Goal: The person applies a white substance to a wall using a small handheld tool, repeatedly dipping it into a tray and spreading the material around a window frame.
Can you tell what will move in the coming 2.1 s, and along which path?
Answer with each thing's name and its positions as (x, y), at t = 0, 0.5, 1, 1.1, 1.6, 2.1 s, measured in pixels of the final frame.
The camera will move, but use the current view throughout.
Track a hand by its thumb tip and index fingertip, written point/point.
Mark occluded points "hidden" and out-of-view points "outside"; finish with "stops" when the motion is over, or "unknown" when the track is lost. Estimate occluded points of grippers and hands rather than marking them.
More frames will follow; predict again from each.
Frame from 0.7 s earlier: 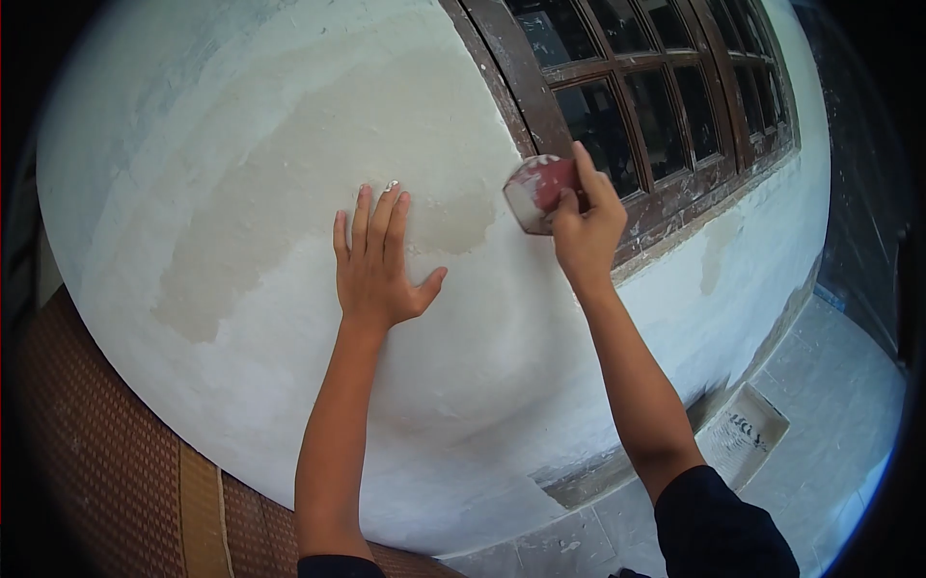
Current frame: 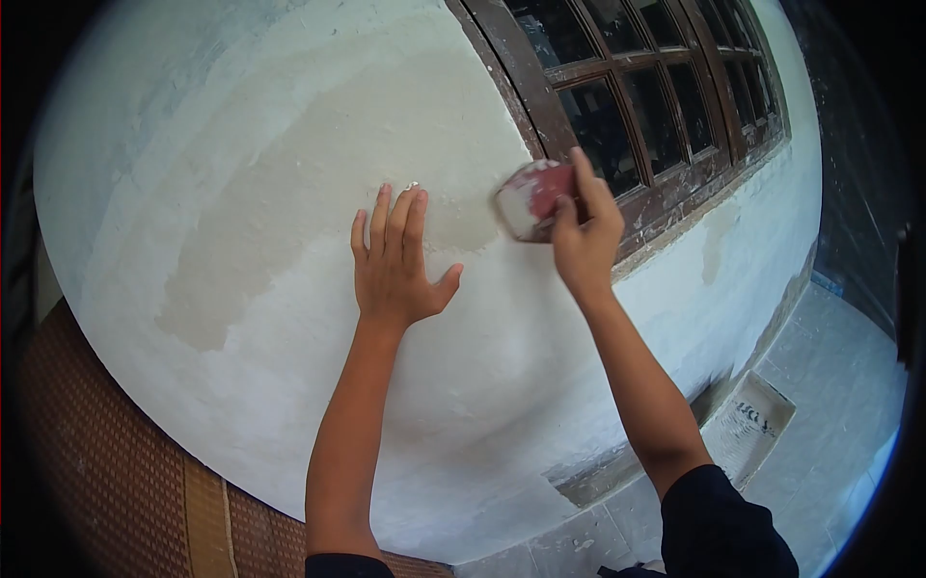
red plastic putty scraper: (534, 199) (491, 209) (515, 223) (503, 233) (517, 224) (559, 215)
right hand: (556, 207)/(565, 153) (523, 208)/(513, 156) (549, 224)/(545, 173) (549, 220)/(546, 169) (547, 227)/(540, 178) (570, 222)/(579, 175)

